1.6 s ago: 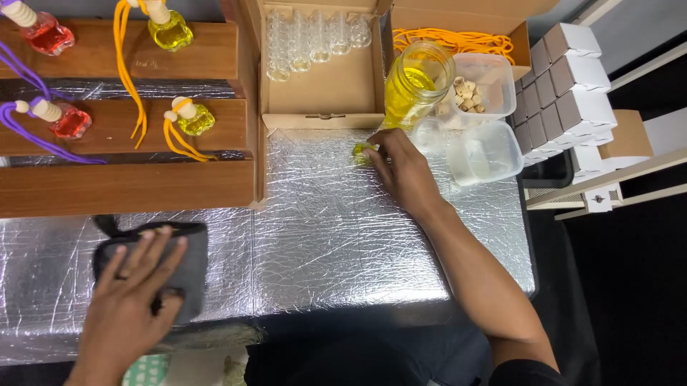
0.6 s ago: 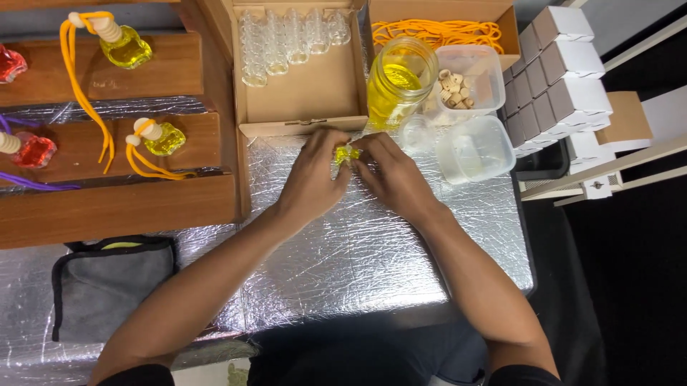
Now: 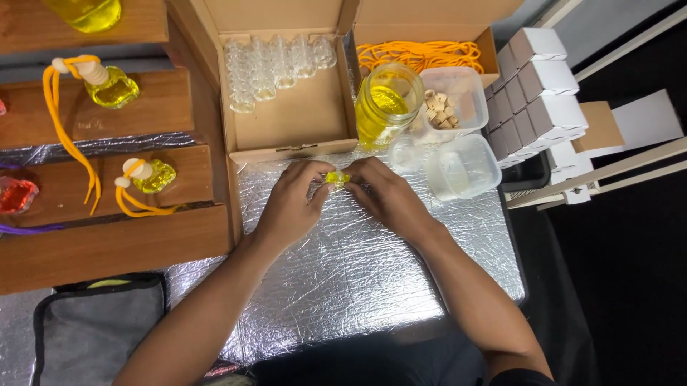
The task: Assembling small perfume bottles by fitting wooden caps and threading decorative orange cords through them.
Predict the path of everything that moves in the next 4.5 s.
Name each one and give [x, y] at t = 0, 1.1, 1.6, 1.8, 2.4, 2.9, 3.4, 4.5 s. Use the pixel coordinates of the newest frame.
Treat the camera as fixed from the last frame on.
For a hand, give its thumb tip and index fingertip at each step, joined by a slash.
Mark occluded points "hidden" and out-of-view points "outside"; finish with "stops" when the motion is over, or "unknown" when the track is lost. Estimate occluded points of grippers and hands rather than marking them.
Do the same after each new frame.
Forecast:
small wooden cap: hidden hidden hidden [438, 126] [360, 198] stops
left hand: [327, 186]/[333, 172] [313, 179]/[325, 172] [342, 209]/[357, 215] [340, 209]/[357, 215] [351, 207]/[350, 195] [345, 200]/[341, 178] [352, 206]/[346, 183] [346, 204]/[351, 190]
right hand: [346, 184]/[344, 178] [463, 94]/[458, 96] [440, 114]/[440, 100] [444, 133]/[449, 112] [363, 212]/[362, 198] [360, 211]/[358, 196] [355, 211]/[354, 197] [358, 205]/[352, 196]

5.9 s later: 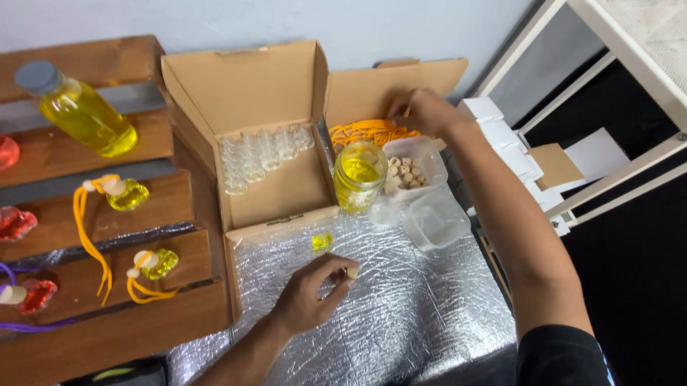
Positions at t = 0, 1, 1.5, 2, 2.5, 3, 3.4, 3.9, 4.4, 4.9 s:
small wooden cap: [351, 272] [351, 270] [347, 268] [338, 258] [326, 253] [325, 248] [320, 245] [323, 247] stops
orange cord: hidden [413, 102] [431, 101] [370, 249] [355, 290] [354, 273] [360, 274] stops
left hand: [351, 284]/[356, 268] [350, 284]/[354, 267] [346, 281]/[350, 264] [339, 269]/[341, 254] [324, 260]/[332, 243] [324, 256]/[327, 238] [314, 248]/[324, 233] [324, 252]/[327, 237] stops
right hand: [395, 124]/[391, 124] [420, 72]/[419, 80] [479, 62]/[473, 71] [358, 331]/[349, 332] [351, 270]/[338, 263] [334, 268]/[330, 254] [339, 256]/[336, 251] [341, 248]/[338, 243] stops

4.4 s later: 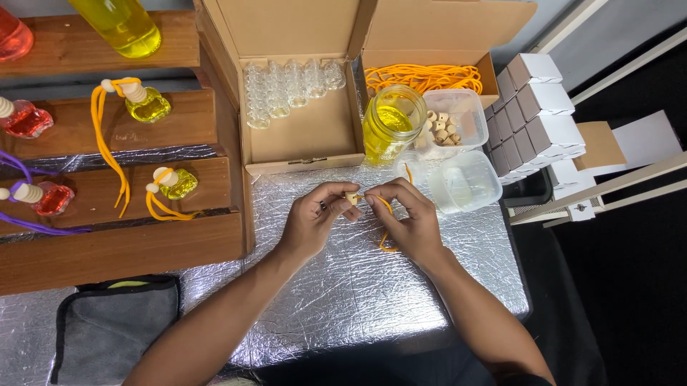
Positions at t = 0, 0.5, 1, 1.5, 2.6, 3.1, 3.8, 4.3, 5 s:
small wooden cap: [352, 198] [351, 197] [352, 201] [359, 212] [359, 214] [360, 212] [356, 201] [358, 208] [362, 207]
orange cord: [385, 229] [386, 231] [384, 236] [385, 245] [387, 245] [389, 245] [384, 242] [383, 227] [376, 210]
left hand: [348, 203]/[355, 190] [350, 203]/[355, 190] [356, 209]/[354, 192] [360, 218]/[358, 203] [360, 219]/[359, 205] [357, 218]/[357, 204] [345, 206]/[347, 201] [346, 206]/[347, 202] [340, 208]/[340, 207]
right hand: [368, 198]/[365, 193] [367, 196]/[366, 192] [367, 196]/[365, 192] [359, 206]/[351, 205] [361, 204]/[354, 202] [364, 202]/[355, 201] [368, 203]/[368, 199] [355, 218]/[354, 196] [364, 210]/[360, 198]

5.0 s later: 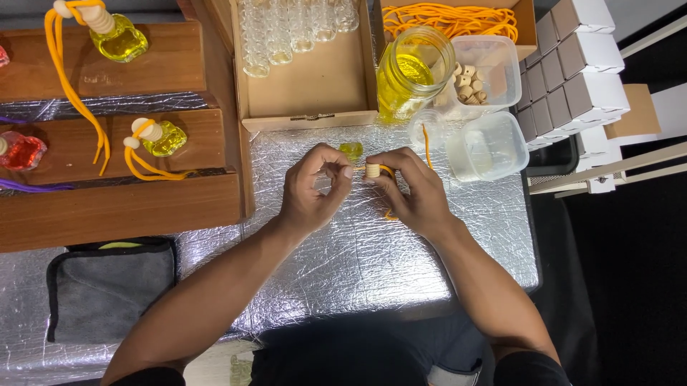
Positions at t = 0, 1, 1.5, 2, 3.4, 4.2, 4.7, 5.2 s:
small wooden cap: [372, 170] [378, 164] [385, 159] [391, 155] [379, 163] [389, 156] [390, 155] [376, 164]
orange cord: [388, 174] [391, 166] [398, 160] [405, 156] [392, 164] [400, 157] [400, 156] [388, 164]
left hand: [348, 170]/[347, 170] [357, 168]/[367, 159] [358, 170]/[375, 152] [361, 188]/[380, 153] [363, 173]/[372, 158] [360, 186]/[376, 155] [360, 189]/[375, 153] [360, 174]/[369, 163]
right hand: [374, 174]/[371, 160] [382, 167]/[376, 153] [387, 160]/[382, 146] [394, 157]/[391, 142] [379, 167]/[376, 151] [389, 159]/[387, 145] [387, 160]/[389, 145] [375, 169]/[373, 152]

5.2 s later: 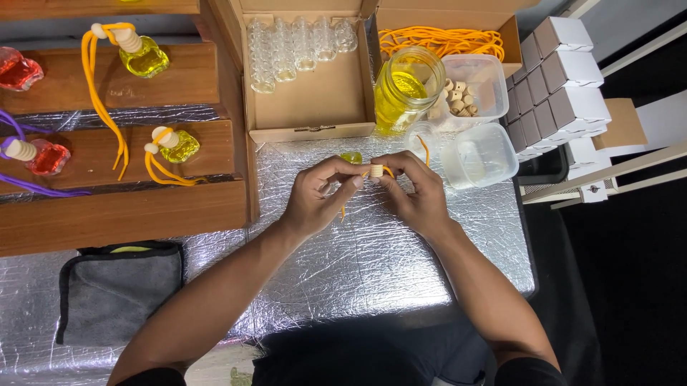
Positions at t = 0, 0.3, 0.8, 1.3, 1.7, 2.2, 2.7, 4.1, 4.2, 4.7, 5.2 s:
small wooden cap: [376, 170] [381, 168] [386, 165] [386, 165] [375, 168] [386, 172] [388, 161] [380, 167] [382, 165] [371, 185] [367, 189]
orange cord: [386, 170] [390, 168] [396, 166] [397, 166] [384, 172] [378, 180] [380, 169] [382, 168] [382, 166] [367, 184] [361, 190]
left hand: [361, 179]/[369, 169] [359, 183]/[371, 165] [360, 191]/[374, 163] [357, 197]/[373, 163] [362, 177]/[367, 160] [368, 188]/[381, 205] [371, 186]/[383, 210] [361, 183]/[371, 162] [359, 185]/[371, 162] [356, 175]/[369, 167] [362, 180]/[379, 150]
right hand: [374, 175]/[372, 159] [381, 172]/[379, 156] [383, 168]/[383, 153] [383, 169]/[385, 155] [373, 177]/[373, 159] [380, 186]/[379, 165] [386, 169]/[388, 150] [379, 174]/[381, 156] [379, 173]/[383, 155] [371, 188]/[373, 174] [367, 191]/[369, 180]

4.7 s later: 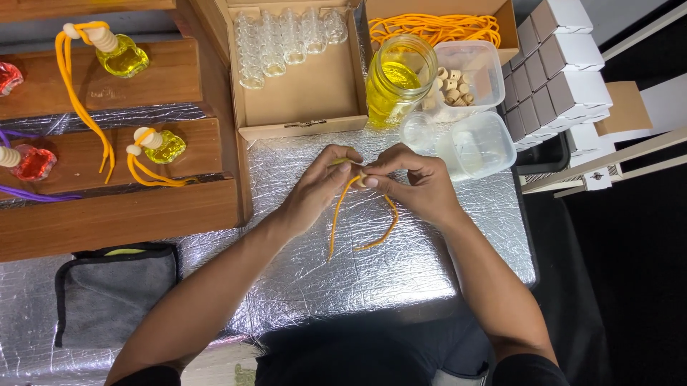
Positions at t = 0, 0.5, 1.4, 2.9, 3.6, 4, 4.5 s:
small wooden cap: [363, 179] [359, 184] [367, 173] [367, 171] [372, 166] stops
orange cord: [359, 179] [353, 185] [361, 184] [361, 179] [365, 169] stops
left hand: [347, 170]/[361, 161] [353, 175]/[371, 143] [361, 182]/[378, 168] [355, 176]/[358, 156] [354, 178]/[364, 161] stops
right hand: [363, 183]/[364, 168] [359, 186]/[361, 175] [362, 178]/[364, 162] [370, 170]/[369, 161] [375, 165]/[373, 156] [379, 162]/[377, 153] [379, 167]/[379, 158]

